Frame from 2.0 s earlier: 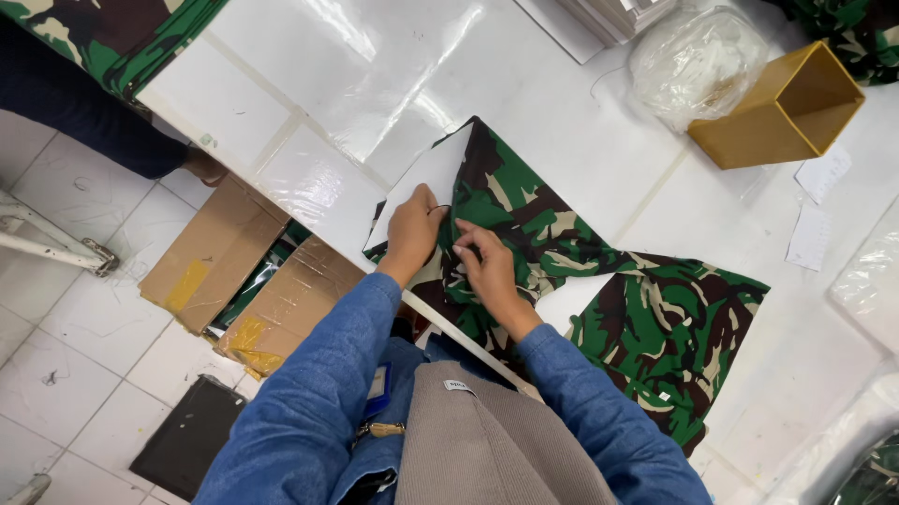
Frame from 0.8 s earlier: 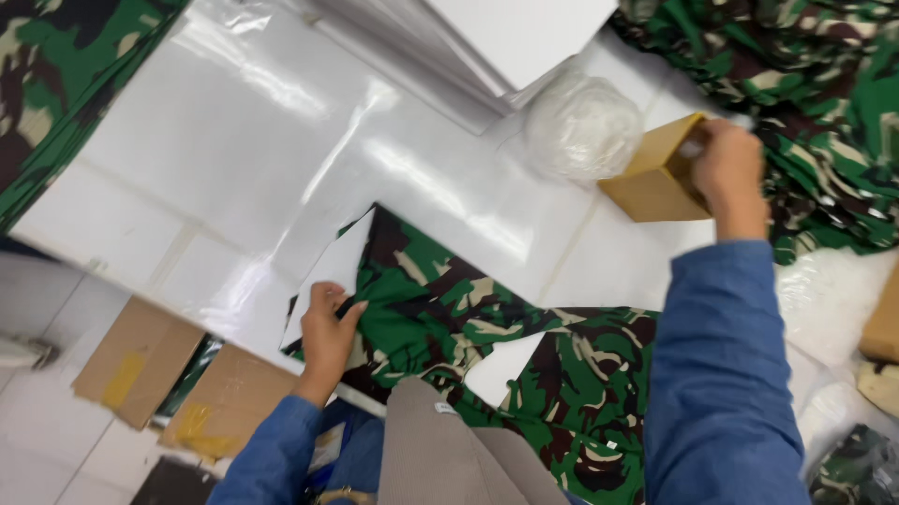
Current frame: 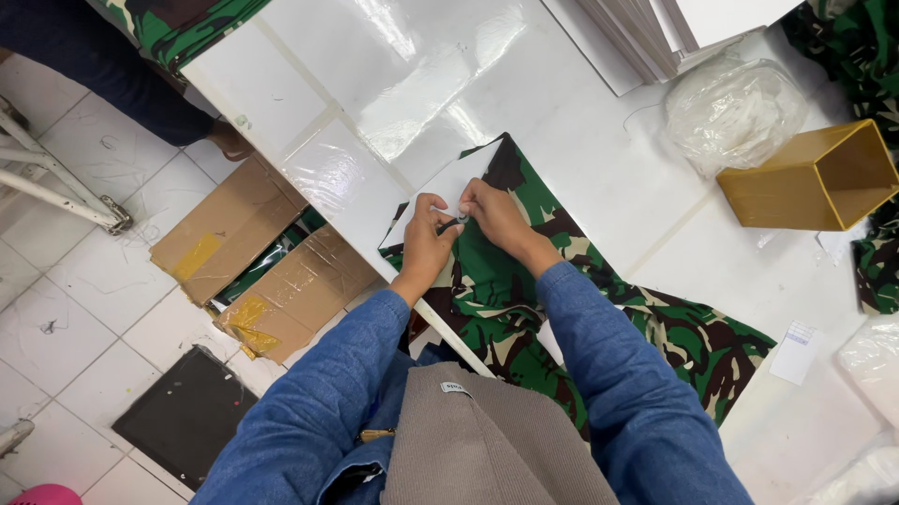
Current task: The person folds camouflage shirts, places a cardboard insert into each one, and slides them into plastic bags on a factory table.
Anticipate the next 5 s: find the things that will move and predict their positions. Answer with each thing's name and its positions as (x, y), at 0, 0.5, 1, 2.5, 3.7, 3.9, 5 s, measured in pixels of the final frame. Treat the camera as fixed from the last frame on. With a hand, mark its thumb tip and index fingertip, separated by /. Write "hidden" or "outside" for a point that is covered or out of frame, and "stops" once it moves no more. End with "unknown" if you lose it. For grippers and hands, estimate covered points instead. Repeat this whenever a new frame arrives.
camouflage shirt: (541, 288) (531, 302) (583, 319) (535, 272) (496, 287) (501, 271) (506, 267)
white cardboard insert: (449, 180) (449, 180) (449, 180) (449, 180) (534, 179) (540, 169) (511, 164)
small clear plastic clip: (461, 219) (466, 223) hidden (447, 200) hidden hidden hidden
left hand: (458, 235)/(445, 217) (456, 235)/(445, 212) (452, 232)/(442, 209) (539, 324)/(568, 290) (459, 182)/(452, 167) (546, 276)/(568, 253) (577, 209)/(577, 197)
right hand: (460, 213)/(463, 213) (471, 217)/(458, 221) (474, 219)/(468, 224) (665, 343)/(682, 295) (585, 227)/(593, 237) (584, 221)/(595, 231) (623, 198)/(619, 192)

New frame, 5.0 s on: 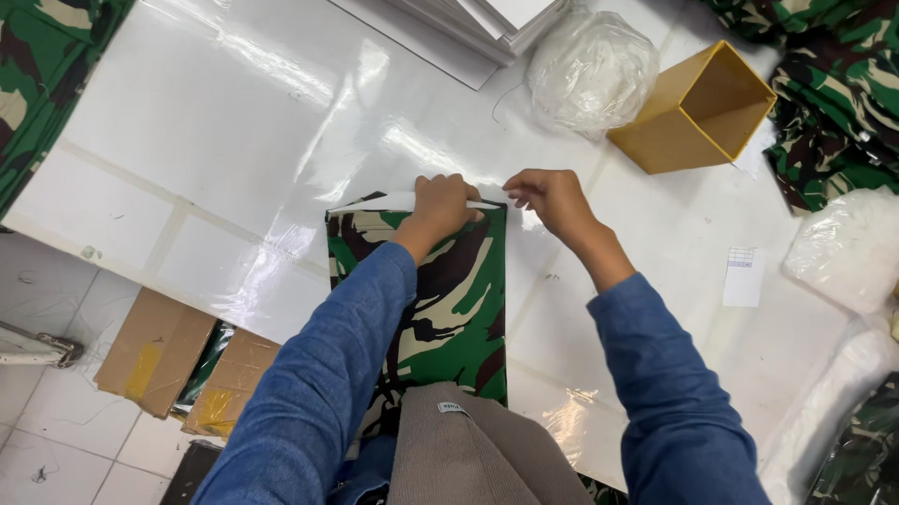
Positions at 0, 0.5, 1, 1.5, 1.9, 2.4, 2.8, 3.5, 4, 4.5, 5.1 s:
camouflage shirt: (428, 302) (430, 302) (431, 304) (428, 300) (418, 310) (410, 306) (405, 313) (395, 318) (396, 319) (411, 331) (533, 278)
white cardboard insert: (393, 202) (395, 204) (395, 206) (392, 202) (433, 206) (412, 204) (381, 214) (373, 215) (368, 222) (441, 216) (528, 172)
small clear plastic clip: (507, 192) (497, 199) (491, 205) (485, 207) (486, 221) stops
small clear plastic clip: hidden hidden hidden hidden hidden hidden (371, 186) (368, 201) (349, 220) (354, 227) hidden
left hand: (478, 221)/(476, 208) (479, 217)/(478, 212) (480, 218)/(478, 216) (480, 217)/(476, 214) (429, 226)/(426, 190) (346, 224)/(337, 229) (352, 238)/(354, 223) (353, 232)/(349, 219) (353, 234)/(351, 227) (346, 237)/(338, 223) (466, 304)/(461, 286)
right hand: (514, 201)/(508, 196) (497, 204)/(493, 203) (487, 202)/(490, 205) (485, 217)/(485, 205) (564, 140)/(560, 126) (597, 75)/(600, 81) (383, 200)/(366, 183) (375, 200)/(372, 199) (352, 220)/(352, 222) (359, 245)/(366, 219) (541, 306)/(537, 274)

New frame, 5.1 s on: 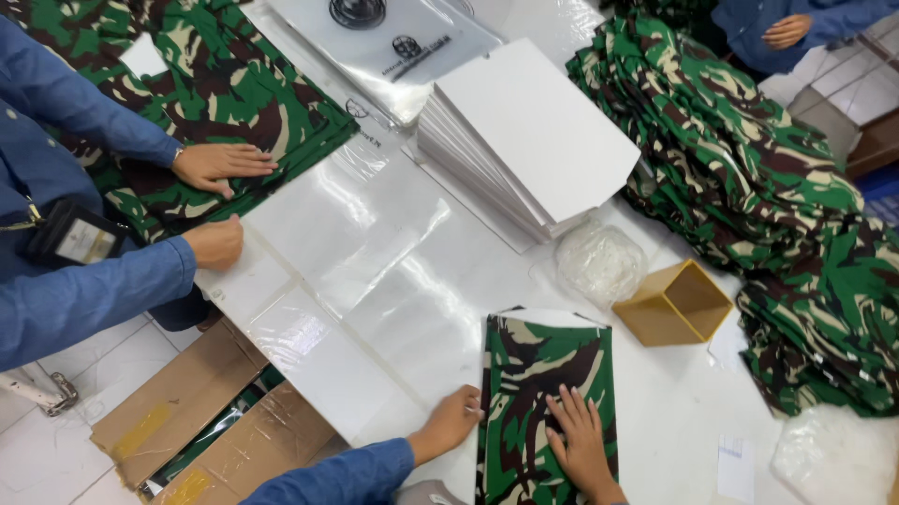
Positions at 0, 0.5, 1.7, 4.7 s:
camouflage shirt: (545, 407) (542, 364) (636, 435) (636, 435)
stack of printed plastic bags: (386, 39) (386, 39) (386, 39) outside
left hand: (483, 419)/(480, 403) (380, 249)/(380, 237) (379, 230)/(376, 214) outside
right hand: (549, 436)/(548, 404) (477, 381)/(471, 362) (441, 368)/(434, 348) unknown

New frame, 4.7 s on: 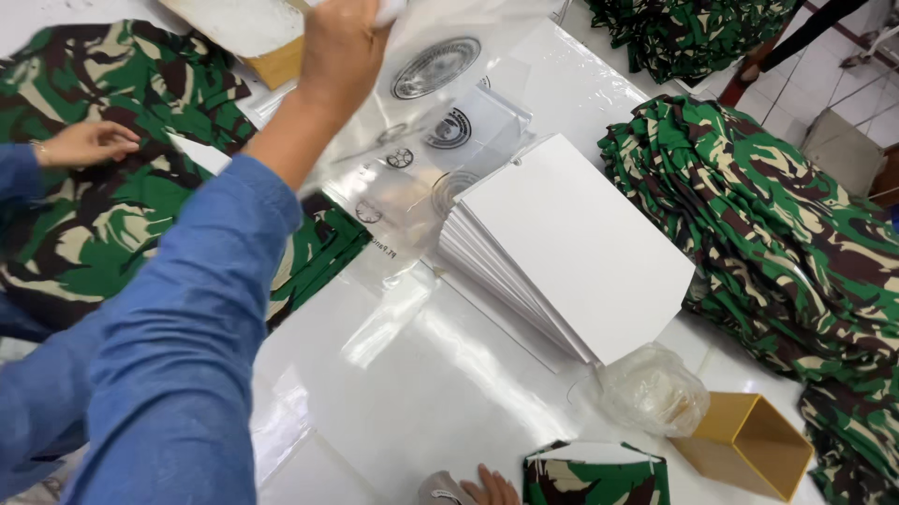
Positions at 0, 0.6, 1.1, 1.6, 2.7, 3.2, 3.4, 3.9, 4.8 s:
stack of printed plastic bags: (428, 70) outside outside outside outside outside outside outside (775, 499)
small pile of camouflage shirts: (857, 442) (857, 442) (857, 442) (857, 442) (857, 442) (857, 442) (892, 406) outside (843, 431)
left hand: (399, 33)/(394, 28) outside outside outside outside outside outside (768, 495)/(764, 485) outside

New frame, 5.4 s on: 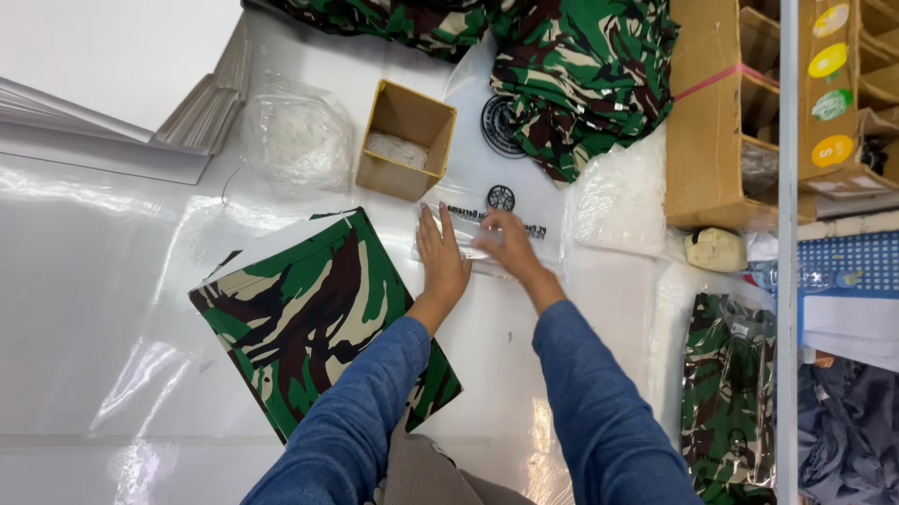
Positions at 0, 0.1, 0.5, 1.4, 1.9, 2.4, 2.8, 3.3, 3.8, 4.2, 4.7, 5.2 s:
camouflage shirt: (316, 323) (316, 323) (316, 323) (316, 323) (346, 317) (432, 398) (342, 443) (316, 400) (310, 400) (302, 408) (249, 400) (205, 457)
white cardboard insert: (274, 245) (274, 245) (274, 245) (274, 245) (279, 226) (369, 321) (220, 476) (173, 424) (169, 424) (157, 423) (145, 359) hidden
stack of printed plastic bags: (499, 189) (500, 178) (497, 178) (490, 219) stops
single printed plastic bag: (499, 203) (500, 195) (485, 192) (323, 391) (74, 355) (5, 345) (12, 341) outside outside outside outside (121, 326)
left hand: (470, 261)/(443, 208) (456, 260)/(437, 210) (460, 226)/(426, 202) (283, 445)/(269, 391) (93, 442)/(40, 409) (154, 443)/(136, 393) (129, 414)/(146, 385) (65, 484)/outside (51, 478)/outside (74, 481)/(70, 457) (98, 502)/(60, 483) outside/(75, 489)
right hand: (473, 247)/(487, 233) (456, 248)/(475, 235) (527, 203)/(515, 208) outside (386, 341)/(428, 315) (459, 397)/(478, 368) (313, 392)/(315, 380) outside/(203, 496) outside outside/(191, 504) (186, 324)/(189, 290) (286, 416)/(285, 413)

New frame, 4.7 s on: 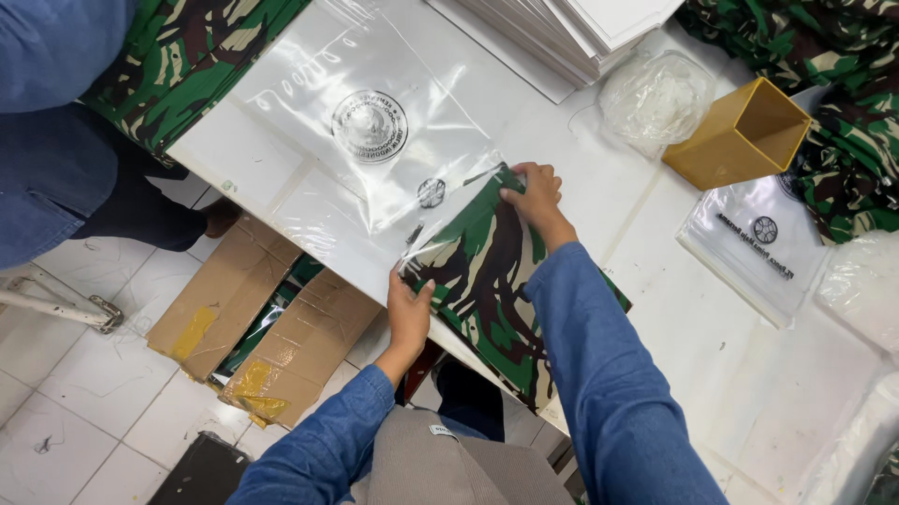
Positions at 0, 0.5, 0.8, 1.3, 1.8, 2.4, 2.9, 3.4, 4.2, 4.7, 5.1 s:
camouflage shirt: (499, 281) (442, 307) (461, 304) (522, 194) (517, 210) (519, 223) (514, 225) (510, 221) (515, 221) (519, 287) (515, 280)
single printed plastic bag: (382, 147) (474, 178) (472, 286) (516, 206) (513, 218) (515, 230) (512, 227) (509, 219) (515, 219) (517, 284) (513, 278)
left hand: (432, 283)/(406, 260) (381, 274)/(389, 274) (373, 381)/(374, 358) (419, 293)/(420, 287) (423, 311)/(420, 304) (427, 320)/(426, 298) (412, 300)/(413, 302) (416, 287)/(414, 291) (457, 284)/(429, 248) (526, 335)/(538, 288) (501, 342)/(511, 297)
right hand: (505, 199)/(516, 177) (531, 304)/(525, 303) (520, 410)/(514, 419) (549, 334)/(570, 313) (409, 314)/(415, 303) (505, 446)/(508, 438) (549, 346)/(544, 337) (552, 320)/(552, 331) (500, 331)/(534, 287) (550, 383)/(588, 373) (535, 325)/(559, 298)

